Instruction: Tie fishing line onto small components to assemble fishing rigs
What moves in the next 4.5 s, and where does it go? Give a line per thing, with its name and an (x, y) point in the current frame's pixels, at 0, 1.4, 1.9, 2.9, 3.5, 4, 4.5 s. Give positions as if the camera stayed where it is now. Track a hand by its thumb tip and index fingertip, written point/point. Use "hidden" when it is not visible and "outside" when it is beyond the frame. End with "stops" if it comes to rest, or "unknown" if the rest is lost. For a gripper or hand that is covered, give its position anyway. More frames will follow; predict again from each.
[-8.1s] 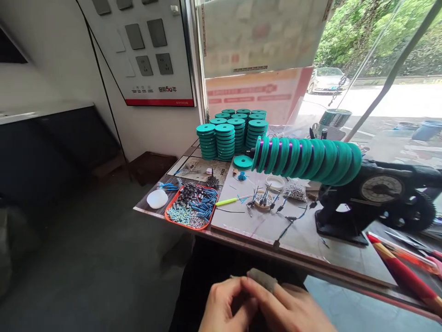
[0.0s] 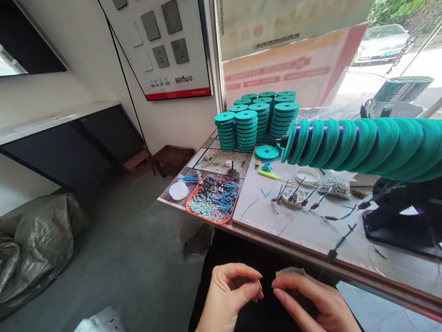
left hand: (264, 285)/(261, 276) (265, 293)/(268, 298) (266, 294)/(268, 297) (265, 294)/(268, 296) (260, 290)/(265, 296) (259, 287)/(264, 292) (260, 280)/(266, 287)
right hand: (278, 294)/(274, 294) (276, 295)/(273, 301) (279, 295)/(276, 302) (277, 296)/(272, 302) (279, 290)/(275, 306) (281, 289)/(274, 302) (281, 281)/(276, 298)

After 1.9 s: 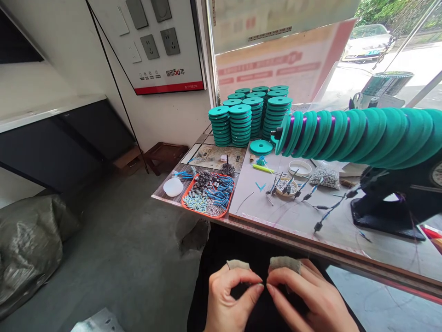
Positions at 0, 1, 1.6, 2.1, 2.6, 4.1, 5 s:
left hand: (262, 283)/(264, 286) (261, 283)/(263, 285) (256, 280)/(261, 285) (255, 277)/(261, 282) (257, 270)/(262, 277) (267, 261)/(265, 271) (270, 268)/(274, 271)
right hand: (274, 283)/(271, 289) (273, 284)/(268, 290) (275, 278)/(271, 293) (276, 277)/(270, 290) (276, 269)/(272, 286) (285, 265)/(278, 268) (286, 267)/(280, 273)

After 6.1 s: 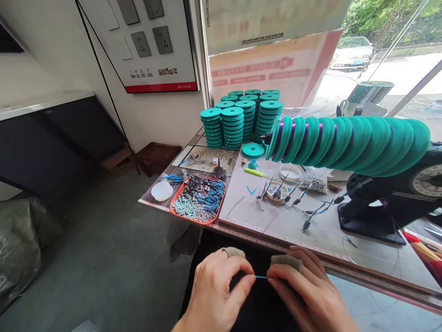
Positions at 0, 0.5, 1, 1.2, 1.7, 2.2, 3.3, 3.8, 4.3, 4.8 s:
thin blue tube component: (261, 277) (263, 276) (260, 276) (261, 273) (261, 273) (258, 273) (258, 273) (252, 267) (247, 262) (249, 256)
left hand: (252, 274)/(253, 283) (254, 276)/(256, 284) (251, 273)/(252, 282) (246, 269)/(249, 274) (252, 269)/(254, 280) (250, 267)/(256, 278) (253, 271)/(255, 280) (209, 227)/(214, 227) (203, 214)/(206, 219) (205, 212)/(209, 217)
right hand: (275, 276)/(271, 280) (275, 276)/(270, 280) (274, 275)/(267, 278) (275, 274)/(269, 279) (274, 273)/(266, 276) (268, 269)/(265, 276) (266, 271)/(263, 277) unknown

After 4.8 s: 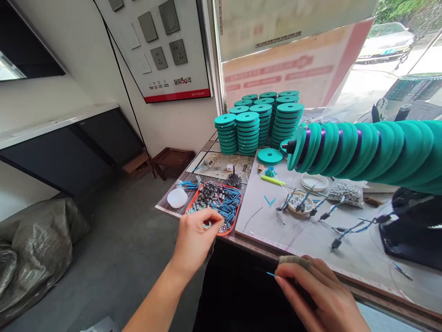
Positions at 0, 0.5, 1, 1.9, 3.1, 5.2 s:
thin blue tube component: (271, 274) (270, 275) (267, 273) (270, 253) hidden hidden
left hand: (221, 221)/(225, 227) (257, 269)/(245, 256) (258, 273)/(255, 274) (259, 275)/(269, 278) (242, 261)/(254, 238) (278, 270)/(292, 279)
right hand: (282, 279)/(278, 283) (281, 280)/(278, 281) (283, 278)/(275, 282) (278, 254)/(275, 263) (283, 236)/(287, 255) (330, 245)/(328, 264)

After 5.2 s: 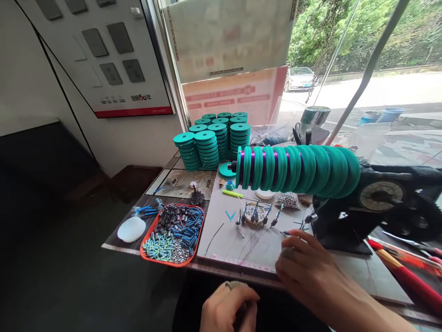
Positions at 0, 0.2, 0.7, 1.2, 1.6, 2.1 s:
left hand: (243, 298)/(256, 305) (234, 292)/(244, 299) (226, 275)/(231, 275) (225, 275)/(227, 285) (227, 272)/(236, 286) (231, 273)/(239, 288)
right hand: (281, 259)/(282, 279) (282, 261)/(282, 283) (291, 266)/(286, 292) (291, 272)/(284, 291) (296, 283)/(296, 294) (293, 286)/(297, 296)

